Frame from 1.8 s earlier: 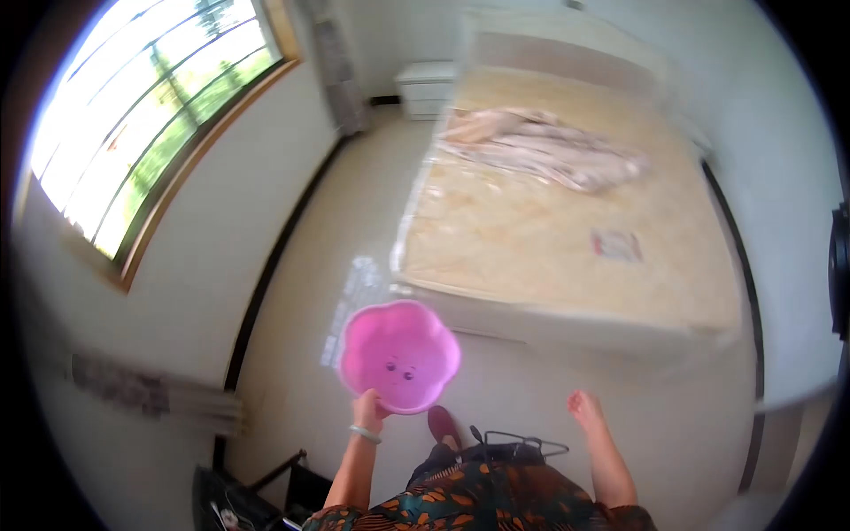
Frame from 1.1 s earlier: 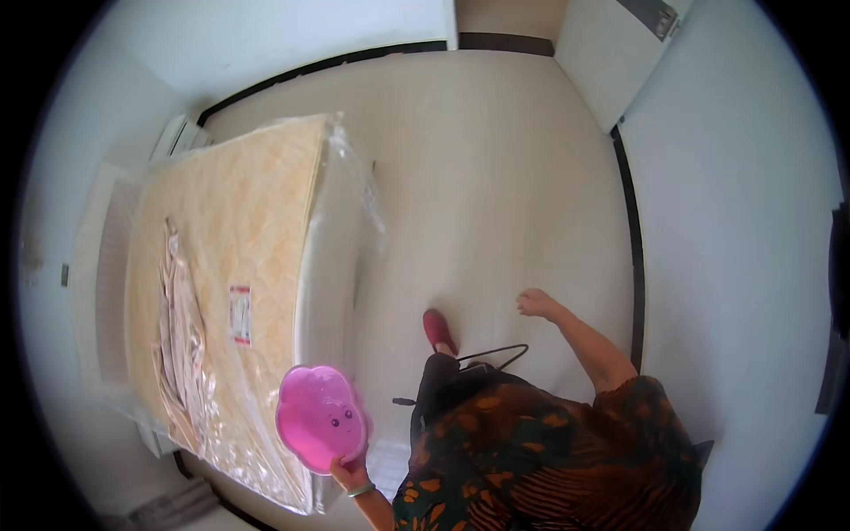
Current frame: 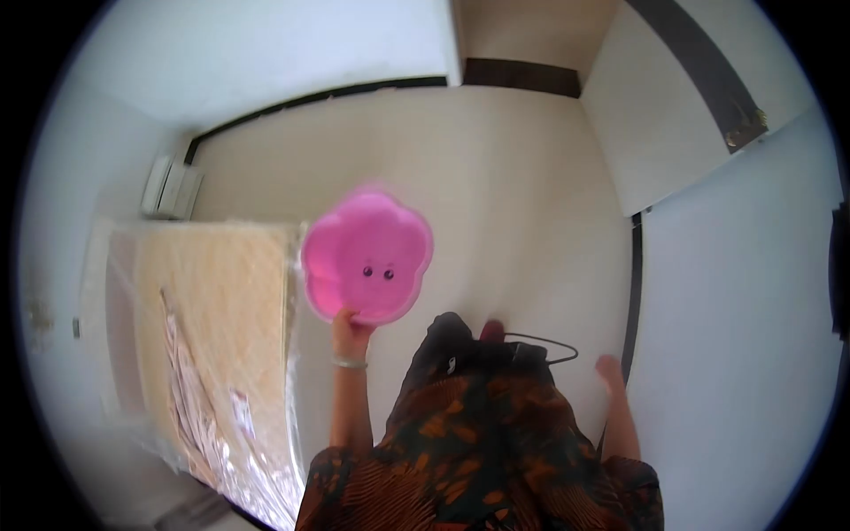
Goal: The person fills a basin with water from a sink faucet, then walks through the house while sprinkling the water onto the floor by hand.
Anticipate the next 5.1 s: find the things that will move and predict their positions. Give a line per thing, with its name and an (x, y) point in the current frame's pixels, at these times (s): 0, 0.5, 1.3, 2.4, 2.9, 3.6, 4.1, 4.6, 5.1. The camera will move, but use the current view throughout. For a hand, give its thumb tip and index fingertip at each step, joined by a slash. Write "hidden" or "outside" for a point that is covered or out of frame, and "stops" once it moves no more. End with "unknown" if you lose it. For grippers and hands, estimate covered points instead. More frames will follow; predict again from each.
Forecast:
pink flower-shaped plastic basin: (368, 258) (422, 114) outside outside outside outside outside outside outside
left hand: (355, 307)/(359, 297) (409, 139)/(410, 138) outside/(488, 1) outside outside outside outside outside outside
right hand: (596, 362)/(599, 363) (609, 244)/(610, 248) (610, 67)/(610, 69) outside outside outside outside outside outside

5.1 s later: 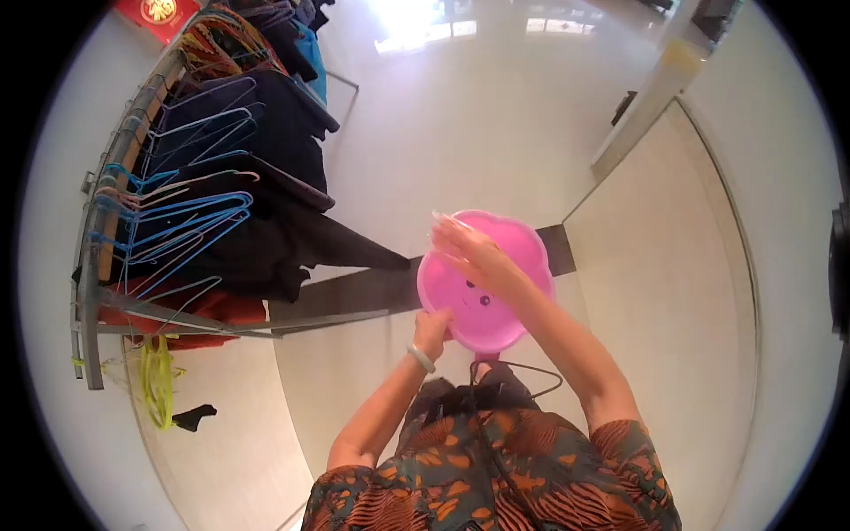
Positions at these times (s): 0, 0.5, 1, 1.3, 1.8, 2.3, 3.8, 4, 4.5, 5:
pink flower-shaped plastic basin: (486, 284) (473, 185) (442, 97) (441, 56) (438, 10) outside outside outside outside outside
left hand: (451, 313)/(454, 309) (445, 212)/(446, 212) (421, 115)/(421, 119) (421, 70)/(422, 73) (426, 19)/(426, 21) outside outside outside outside outside
right hand: (462, 237)/(451, 228) (489, 184)/(487, 190) (459, 78)/(456, 85) (454, 51)/(449, 56) (459, 9)/(455, 14) outside outside outside outside outside

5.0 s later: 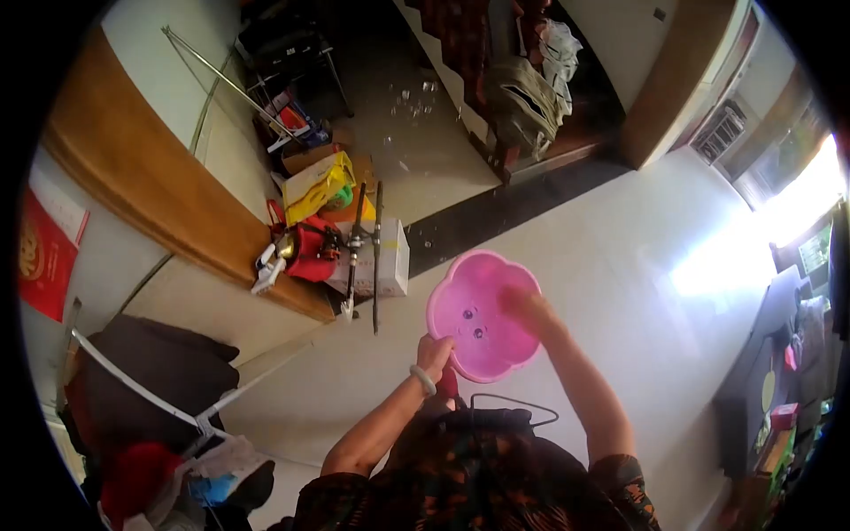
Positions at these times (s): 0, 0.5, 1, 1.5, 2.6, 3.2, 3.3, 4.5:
pink flower-shaped plastic basin: (485, 315) (469, 192) (457, 135) (498, 147) (650, 200) (691, 193) (697, 187) (741, 187)
left hand: (451, 341)/(454, 342) (444, 214)/(446, 218) (440, 151)/(439, 152) (471, 147)/(471, 150) (630, 183)/(628, 185) (675, 176)/(675, 178) (682, 172)/(682, 173) (734, 175)/(733, 177)
right hand: (511, 289)/(504, 292) (477, 90)/(462, 91) (469, 96)/(459, 101) (500, 158)/(500, 157) (727, 222)/(727, 216) (690, 200)/(686, 200) (702, 190)/(699, 188) (761, 199)/(758, 198)

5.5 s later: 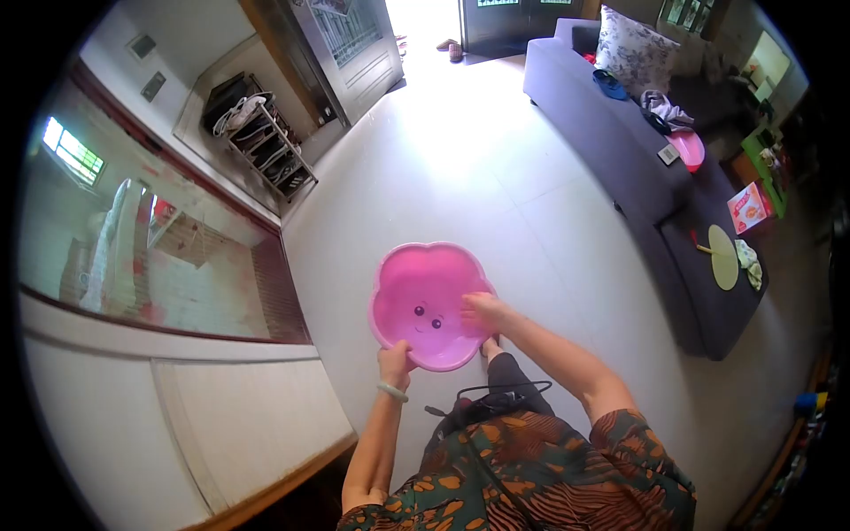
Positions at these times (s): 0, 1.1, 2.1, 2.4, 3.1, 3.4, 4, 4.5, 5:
pink flower-shaped plastic basin: (433, 305) (424, 97) (403, 49) (357, 70) (270, 182) (269, 218) (259, 231) (267, 240) (254, 229)
sliding glass door with red frame and floral pattern: (166, 246) (166, 246) (166, 246) (166, 246) (166, 246) (166, 246) (134, 240) (129, 245) (106, 294)
left hand: (407, 344)/(408, 342) (402, 108)/(403, 110) (391, 56)/(391, 59) (356, 79)/(357, 83) (285, 182)/(284, 186) (286, 205)/(287, 215) (272, 205)/(275, 220) (282, 216)/(284, 226) (267, 206)/(270, 218)
right hand: (463, 294)/(458, 296) (443, 62)/(436, 61) (426, 23)/(425, 23) (429, 44)/(427, 49) (253, 105)/(252, 108) (184, 130)/(180, 130) (153, 141)/(151, 137) (150, 150)/(146, 148) (134, 210)/(129, 212)

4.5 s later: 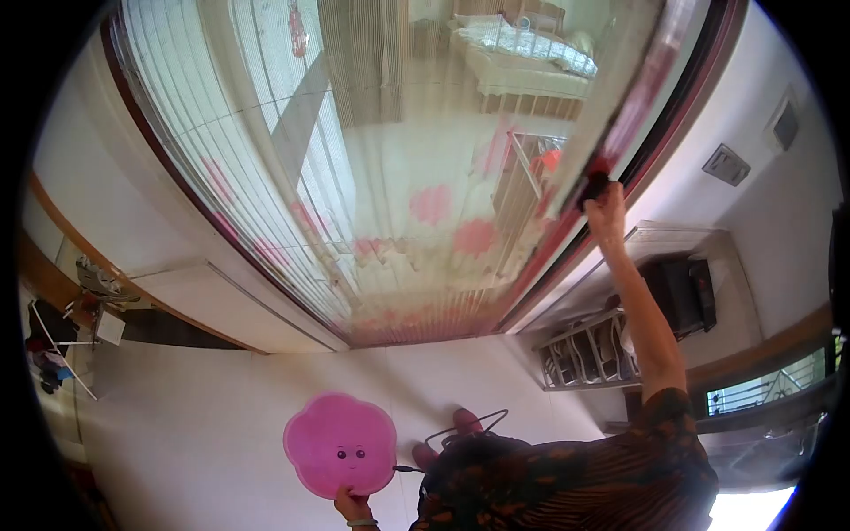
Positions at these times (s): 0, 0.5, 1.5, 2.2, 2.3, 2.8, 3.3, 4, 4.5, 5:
pink flower-shaped plastic basin: (340, 446) (357, 436) (482, 322) (454, 231) (452, 218) (442, 162) (445, 115) (429, 77) (436, 64) (451, 51)
sliding glass door with red frame and floral pattern: (385, 166) (263, 153) (307, 179) (307, 179) (307, 179) (307, 179) hidden hidden hidden hidden
left hand: (349, 485)/(346, 475) (363, 477)/(358, 465) (458, 350)/(455, 347) (439, 252)/(437, 251) (437, 237)/(435, 237) (429, 173)/(424, 174) (431, 120)/(430, 122) (416, 79)/(416, 81) (425, 65)/(425, 67) (440, 51)/(440, 52)
right hand: (589, 200)/(598, 184) (375, 222)/(380, 202) (537, 221)/(526, 216) (454, 125)/(443, 127) (447, 129)/(437, 134) (443, 157)/(442, 161) (469, 93)/(464, 96) (444, 53)/(441, 56) (445, 43)/(441, 44) (454, 50)/(452, 55)

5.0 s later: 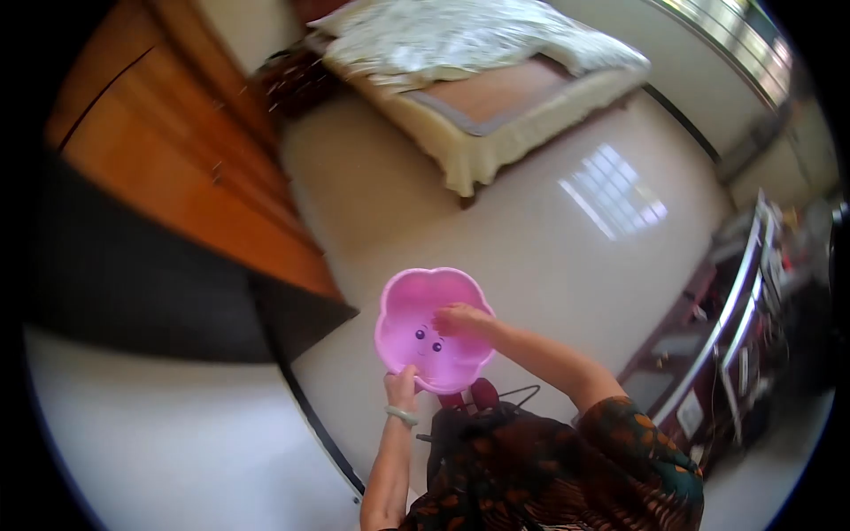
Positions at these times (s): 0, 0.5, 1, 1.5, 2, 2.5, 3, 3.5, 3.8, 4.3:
pink flower-shaped plastic basin: (434, 331) (511, 267) (585, 226) (642, 170) (666, 130) (679, 101) (693, 87) (693, 76) (683, 58) (692, 67)
left hand: (414, 369)/(414, 365) (468, 279)/(469, 280) (554, 222)/(552, 226) (624, 167)/(619, 171) (651, 122)/(650, 127) (665, 94)/(665, 98) (684, 81)/(683, 85) (683, 71)/(683, 75) (677, 56)/(676, 58) (684, 62)/(684, 65)
right hand: (436, 309)/(434, 316) (655, 198)/(650, 186) (594, 233)/(588, 233) (689, 149)/(684, 148) (700, 116)/(694, 111) (684, 119)/(681, 119) (708, 80)/(706, 79) (695, 76)/(691, 76) (687, 32)/(684, 34) (722, 113)/(721, 114)

